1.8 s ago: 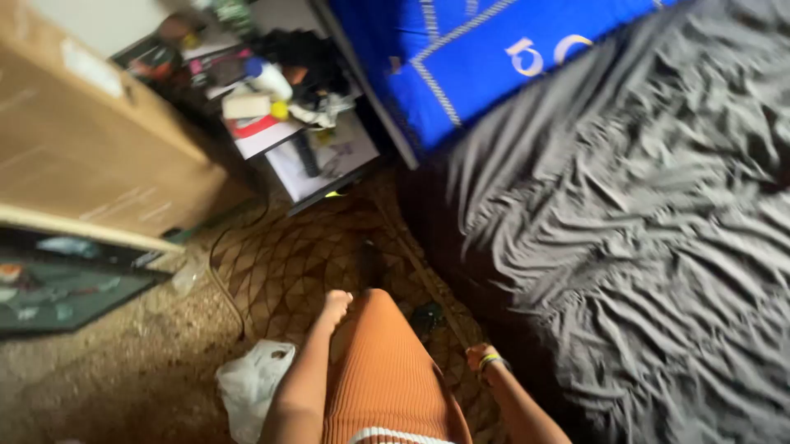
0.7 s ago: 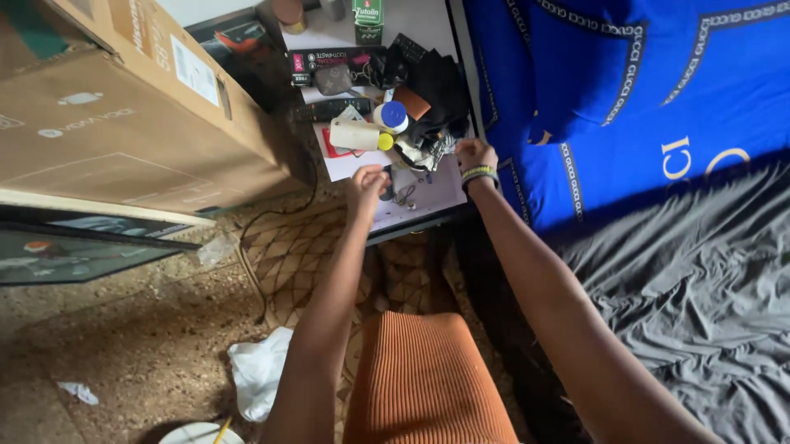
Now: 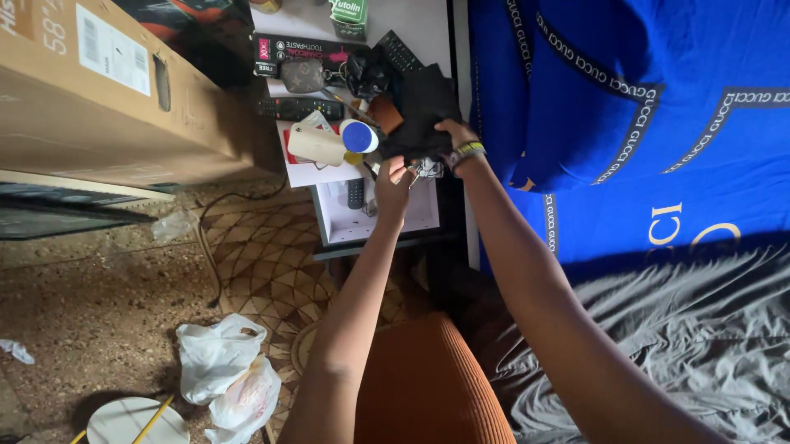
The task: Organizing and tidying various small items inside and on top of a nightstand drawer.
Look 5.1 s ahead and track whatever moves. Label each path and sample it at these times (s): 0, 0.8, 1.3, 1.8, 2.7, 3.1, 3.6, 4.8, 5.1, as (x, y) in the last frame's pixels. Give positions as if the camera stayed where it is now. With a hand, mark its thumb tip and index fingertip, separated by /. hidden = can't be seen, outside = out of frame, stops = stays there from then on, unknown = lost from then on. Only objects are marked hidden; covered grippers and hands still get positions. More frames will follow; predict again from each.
black folded cloth: (421, 113) (410, 220) (397, 217) (376, 202) stops
white and grey folded socks: (426, 166) (426, 166) (426, 166) (426, 166) (377, 226) (344, 216) (335, 214) stops
brown leather wallet: (385, 113) (385, 113) (385, 113) (385, 113) (385, 113) (385, 113) (385, 113) (379, 227) (376, 221)
small black remote control: (399, 53) (399, 53) (399, 53) (399, 53) (399, 53) (399, 53) (399, 53) (399, 53) (395, 78)
left hand: (413, 168)/(401, 158) (406, 235)/(393, 229) (391, 224)/(367, 207) (382, 203)/(368, 197) (370, 238)/(364, 229) (344, 228)/(333, 206) (364, 233)/(355, 215) (374, 221)/(369, 213) (376, 232)/(369, 216)
right hand: (433, 124)/(445, 121) (408, 243)/(424, 232) (405, 223)/(422, 218) (423, 191)/(425, 195) (401, 231)/(402, 232) (377, 220)/(378, 217) (376, 212)/(377, 207) (406, 239)/(404, 218) (400, 233)/(402, 212)

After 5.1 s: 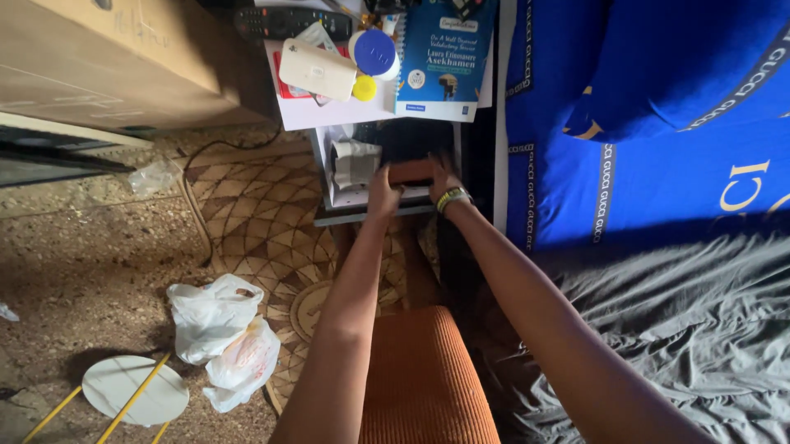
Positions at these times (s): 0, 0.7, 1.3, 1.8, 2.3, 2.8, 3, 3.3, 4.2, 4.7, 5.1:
brown leather wallet: (411, 171) (421, 159) (421, 159) (421, 159) (421, 159) hidden hidden hidden hidden hidden hidden
small black remote control: outside outside (460, 95) (418, 187) (421, 204) (421, 204) hidden hidden hidden hidden hidden
blue spiral notebook: (444, 60) (444, 60) (444, 60) (444, 60) (444, 60) (426, 135) (433, 183) (411, 227) (362, 210) (324, 214) (324, 214)
white lotion bottle with blue cap: (374, 53) (374, 53) (374, 53) (374, 53) (374, 53) (374, 53) (374, 53) (374, 53) (374, 53) (341, 167) (374, 223)
left hand: (401, 185)/(391, 163) (445, 57)/(443, 40) (458, 109)/(442, 110) (414, 198)/(406, 170) (406, 193)/(392, 178) (395, 175)/(382, 173) (407, 216)/(391, 203) (389, 241)/(377, 227) (351, 222)/(349, 209) (320, 177)/(311, 153) (374, 247)/(337, 212)
right hand: (431, 184)/(433, 156) (452, 18)/outside (458, 147)/(482, 122) (415, 226)/(423, 209) (439, 200)/(438, 189) (450, 161)/(463, 155) (459, 203)/(475, 196) (446, 244)/(456, 231) (398, 216)/(401, 204) (347, 170)/(359, 137) (389, 209)/(402, 202)

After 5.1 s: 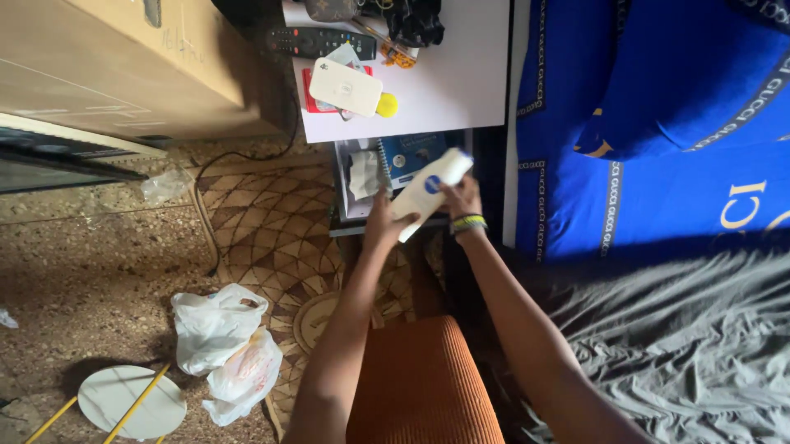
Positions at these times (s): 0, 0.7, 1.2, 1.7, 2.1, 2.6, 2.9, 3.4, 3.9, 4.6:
white lotion bottle with blue cap: (427, 192) (373, 168) (365, 166) stops
cream smartphone: (346, 88) (346, 88) (336, 73) (469, 83) (474, 76) (451, 102) stops
silver pill blister pack: (344, 57) (344, 57) (344, 57) (344, 57) (344, 57) (328, 62) (342, 57) (417, 169) (393, 179) (393, 179)
small clear case with blue label: hidden hidden hidden (337, 90) (337, 90) (337, 90) (337, 90) (337, 90) (337, 90) (348, 128)
left hand: (429, 216)/(386, 180) (382, 180)/(369, 157) (314, 105)/(288, 58) (456, 110)/(461, 64) (451, 111)/(468, 73) (318, 91)/(297, 74) (335, 97)/(313, 74) (408, 205)/(409, 184) (381, 179)/(369, 162) (341, 139)/(323, 109)
right hand: (437, 182)/(448, 177) (395, 195)/(392, 184) (354, 100)/(354, 52) (467, 108)/(492, 81) (467, 100)/(494, 74) (364, 60)/(373, 54) (368, 77)/(375, 65) (433, 191)/(439, 183) (410, 164)/(409, 160) (388, 143)/(370, 107)

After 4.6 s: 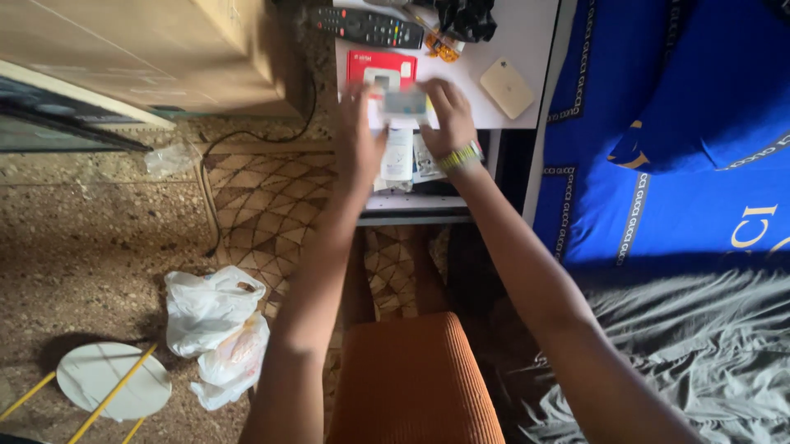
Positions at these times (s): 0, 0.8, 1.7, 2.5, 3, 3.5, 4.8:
small clear case with blue label: (404, 102) (440, 207) hidden (450, 194) stops
red Airtel box: (380, 73) (380, 73) (370, 149) hidden hidden hidden hidden
long black remote with coloured buttons: (367, 27) (367, 27) (367, 27) (367, 27) (367, 27) (371, 8) (507, 108)
left hand: (383, 117)/(374, 82) (438, 223)/(426, 199) (360, 156)/(335, 134) (424, 166)/(422, 143) (421, 172)/(422, 165) (333, 44)/outside (362, 65)/(363, 57)
right hand: (431, 127)/(419, 87) (451, 208)/(451, 193) (406, 151)/(426, 119) (470, 154)/(461, 144) (454, 180)/(453, 178) (430, 29)/outside (500, 170)/(466, 147)

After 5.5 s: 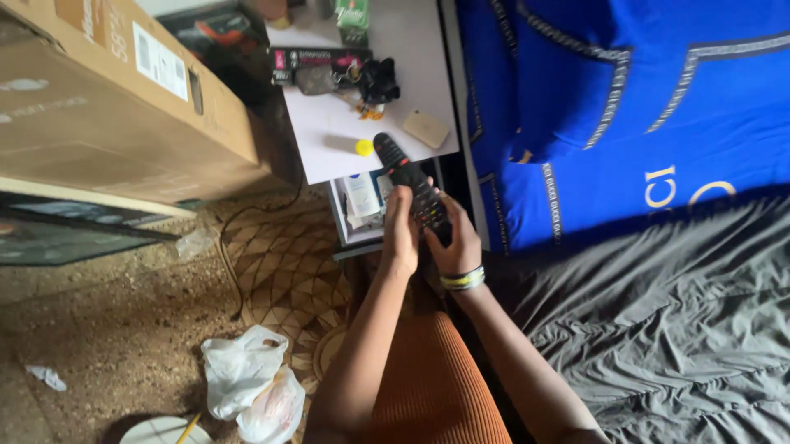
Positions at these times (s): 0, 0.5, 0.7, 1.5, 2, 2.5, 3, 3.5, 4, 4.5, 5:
long black remote with coloured buttons: (413, 187) (467, 242) (471, 251) (458, 247) (431, 236) (388, 264) (415, 231) (412, 225) (408, 219) stops
black remote battery cover: (362, 153) (436, 211) (441, 224) (444, 227) hidden hidden hidden hidden hidden hidden hidden
small bottle with yellow cap: (364, 147) (364, 147) (364, 147) (364, 147) (364, 147) (364, 147) (364, 147) (364, 147) (360, 220) (353, 261) (347, 261)
left hand: (407, 188)/(409, 177) (475, 242)/(484, 213) (463, 258)/(493, 223) (414, 249)/(495, 230) (382, 226)/(455, 209) (389, 258)/(380, 260) (412, 257)/(405, 245) (357, 233)/(353, 224) (350, 237)/(349, 222) (353, 263)/(348, 250) (339, 233)/(330, 222)
right hand: (422, 229)/(443, 195) (510, 300)/(523, 282) (518, 320)/(523, 306) (496, 323)/(500, 310) (507, 285)/(493, 252) (412, 281)/(417, 263) (421, 250)/(420, 249) (396, 221)/(394, 212) (365, 230)/(368, 214) (360, 264)/(360, 252) (369, 228)/(373, 225)

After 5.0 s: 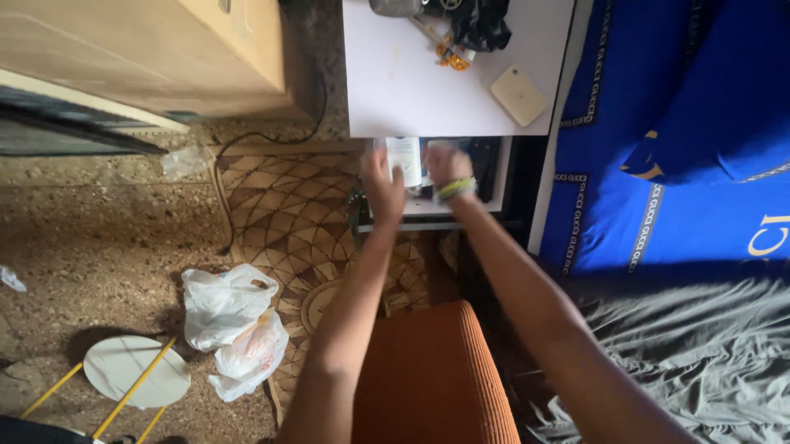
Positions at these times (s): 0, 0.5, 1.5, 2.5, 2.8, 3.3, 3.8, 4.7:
brown patterned key pouch: (395, 6) outside (442, 208) hidden hidden hidden (426, 220) hidden
crumpled black plastic bag: (480, 25) (480, 25) (480, 25) (520, 70) (466, 185) (459, 205) stops
small metal clippers: hidden hidden (450, 63) (450, 63) (450, 63) (450, 63) (444, 72) (449, 211)
left hand: (397, 171)/(388, 152) (385, 17)/outside (431, 209)/(426, 204) (498, 86)/(485, 62) (452, 201)/(436, 187) (449, 171)/(441, 162) (432, 89)/(438, 73) (441, 209)/(441, 198)
right hand: (423, 166)/(429, 163) (433, 9)/outside (455, 216)/(443, 193) (512, 98)/(524, 69) (469, 206)/(479, 189) (472, 174)/(469, 165) (448, 103)/(437, 76) (458, 214)/(449, 205)

